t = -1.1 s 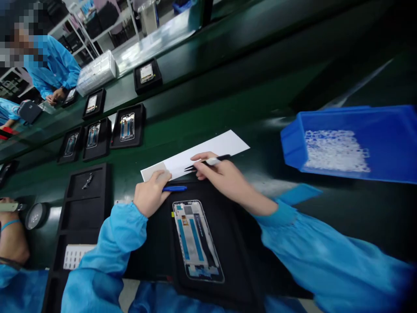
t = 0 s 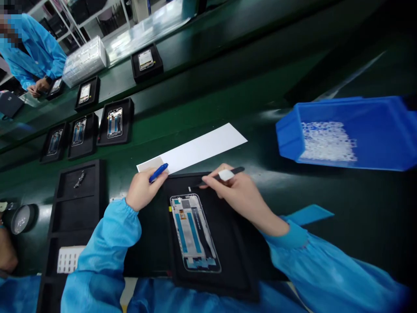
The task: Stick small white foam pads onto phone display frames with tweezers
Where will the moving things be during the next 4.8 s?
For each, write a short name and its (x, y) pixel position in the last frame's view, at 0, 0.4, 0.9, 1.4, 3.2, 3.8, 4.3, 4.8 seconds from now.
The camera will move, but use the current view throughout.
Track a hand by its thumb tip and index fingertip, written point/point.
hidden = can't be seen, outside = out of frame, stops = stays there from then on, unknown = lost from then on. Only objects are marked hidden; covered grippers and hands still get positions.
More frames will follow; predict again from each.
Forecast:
black tweezers with white grip: (220, 177) (216, 188) (216, 188) (224, 191) (249, 173) (241, 169) (249, 175) (227, 182)
blue pen-like tool with cream tip: (153, 177) (178, 185) (179, 187) (187, 190) (88, 136) (48, 144) hidden (170, 249)
black tray with phone display frame: (201, 233) (201, 233) (202, 233) (203, 233) (139, 108) stops
black tray with phone display frame: (81, 134) (81, 134) (81, 134) (81, 134) (81, 134) (39, 136) (193, 249) (202, 238)
long white backing sheet of foam pads: (193, 150) (203, 153) stops
left hand: (167, 177)/(168, 175) (185, 190)/(182, 197) (184, 192)/(183, 197) (185, 193)/(183, 195) (96, 138)/(91, 137) (55, 147)/(50, 143) outside (185, 243)/(186, 236)
right hand: (201, 174)/(208, 181) (200, 187)/(206, 198) (200, 187)/(206, 197) (203, 188)/(208, 195) (229, 164)/(218, 160) (225, 161)/(212, 158) (240, 165)/(227, 154) (215, 183)/(210, 168)

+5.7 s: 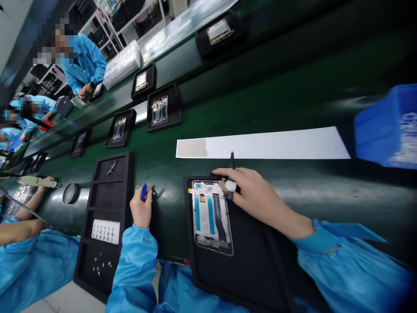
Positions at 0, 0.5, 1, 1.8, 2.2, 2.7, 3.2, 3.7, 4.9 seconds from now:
black tweezers with white grip: (231, 178) (243, 203) (252, 195) (246, 194) (249, 203) (249, 193) (253, 196) (252, 195) (266, 180)
blue pen-like tool with cream tip: (143, 194) (173, 191) (188, 192) (156, 207) (175, 196) (179, 195) (180, 196) (181, 198) (178, 200)
left hand: (149, 191)/(149, 187) (205, 198)/(191, 189) (199, 188)/(202, 191) (151, 195)/(176, 204) (190, 194)/(178, 190) (196, 193)/(181, 188) (195, 193)/(178, 191) (194, 197)/(178, 192) (190, 198)/(185, 193)
right hand: (222, 180)/(212, 173) (216, 203)/(213, 194) (227, 193)/(229, 182) (221, 193)/(218, 185) (225, 198)/(217, 192) (223, 196)/(222, 180) (224, 198)/(225, 185) (226, 201)/(222, 182) (255, 179)/(243, 167)

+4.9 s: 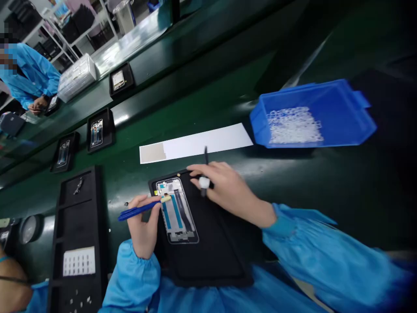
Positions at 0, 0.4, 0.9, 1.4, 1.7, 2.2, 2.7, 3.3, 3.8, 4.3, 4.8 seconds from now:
black tweezers with white grip: (205, 174) (188, 188) (191, 190) (190, 190) (191, 190) (191, 191) (206, 163) (192, 139) (184, 145) (184, 144) (206, 169)
blue pen-like tool with cream tip: (145, 208) (148, 211) (160, 200) (165, 202) (170, 198) (168, 209) (177, 215) (164, 169) (166, 172) (166, 171) (150, 165)
black tray with phone display frame: (188, 223) (190, 228) (191, 228) (193, 227) (193, 227) (194, 230) (191, 231) (190, 226) stops
left hand: (155, 204)/(150, 199) (159, 205)/(156, 200) (170, 197)/(168, 194) (174, 198)/(174, 194) (177, 196)/(178, 193) (160, 206)/(167, 200) (168, 206)/(173, 198) (158, 168)/(166, 160) (160, 166)/(168, 159) (158, 166)/(168, 159) (153, 168)/(158, 161)
right hand: (198, 175)/(189, 167) (189, 191)/(173, 183) (190, 194)/(176, 186) (193, 195)/(176, 187) (192, 195)/(176, 186) (189, 196)/(176, 189) (191, 164)/(187, 162) (179, 139)/(182, 142) (173, 148)/(179, 150) (173, 148)/(178, 150) (191, 164)/(200, 175)

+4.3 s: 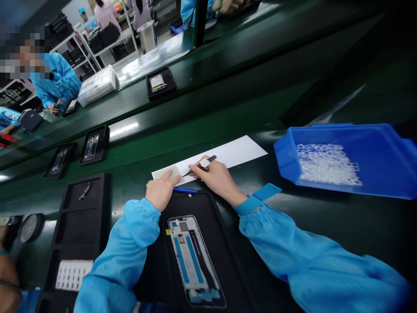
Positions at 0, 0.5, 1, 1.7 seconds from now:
black tweezers with white grip: (201, 165) (227, 198) (216, 213) (215, 213)
blue pen-like tool with cream tip: (177, 190) (162, 181) (177, 206) (179, 207)
left hand: (170, 183)/(180, 176) (166, 184)/(170, 178) (183, 212)/(178, 217) (183, 213)/(179, 218)
right hand: (188, 167)/(194, 170) (211, 190)/(218, 202) (196, 210)/(202, 220) (196, 209)/(203, 220)

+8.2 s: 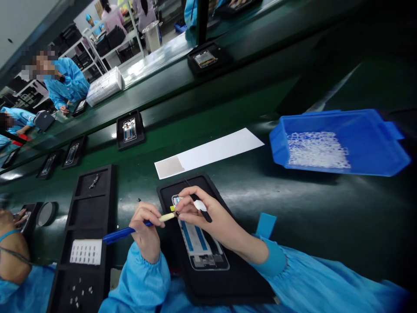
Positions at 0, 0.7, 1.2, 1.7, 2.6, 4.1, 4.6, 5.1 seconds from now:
black tweezers with white grip: (199, 205) (205, 206) (206, 207) (204, 207) (338, 138) (210, 196) stops
blue pen-like tool with cream tip: (139, 227) (147, 218) (151, 209) (152, 207) (147, 207) (174, 199) (171, 197) (190, 217)
left hand: (130, 224)/(159, 227) (162, 210)/(162, 213) (163, 207)/(147, 198) (162, 205)/(147, 195) (164, 204)/(149, 198) (187, 197)/(184, 195) (184, 194)/(179, 194) (178, 209)/(187, 200)
right hand: (177, 214)/(179, 199) (184, 211)/(184, 197) (184, 212)/(185, 198) (186, 216)/(183, 198) (321, 144)/(309, 122) (211, 199)/(194, 188) (207, 198)/(193, 189) (202, 198)/(192, 190)

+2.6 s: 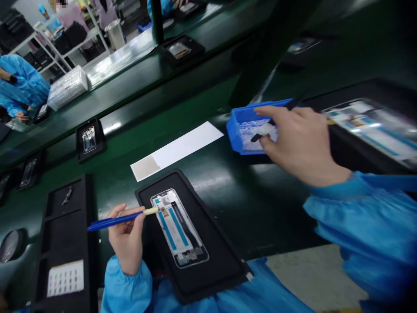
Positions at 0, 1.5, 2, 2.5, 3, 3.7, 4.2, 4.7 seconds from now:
black tweezers with white grip: (270, 127) (183, 193) (183, 192) (184, 194) (208, 160) (174, 154) (173, 155) (184, 150)
blue pen-like tool with cream tip: (123, 218) (150, 203) (148, 201) (169, 217) (164, 214) (159, 180) stops
left hand: (140, 212)/(125, 207) (163, 198)/(160, 198) (160, 196)/(155, 197) (157, 211)/(165, 200) (156, 203)/(164, 193) (167, 183)/(162, 175) stops
right hand: (260, 133)/(250, 115) (185, 195)/(168, 188) (181, 195)/(167, 189) (177, 196)/(168, 190) (194, 155)/(184, 152) (163, 158)/(169, 158) (163, 160)/(169, 159) (170, 149)/(177, 154)

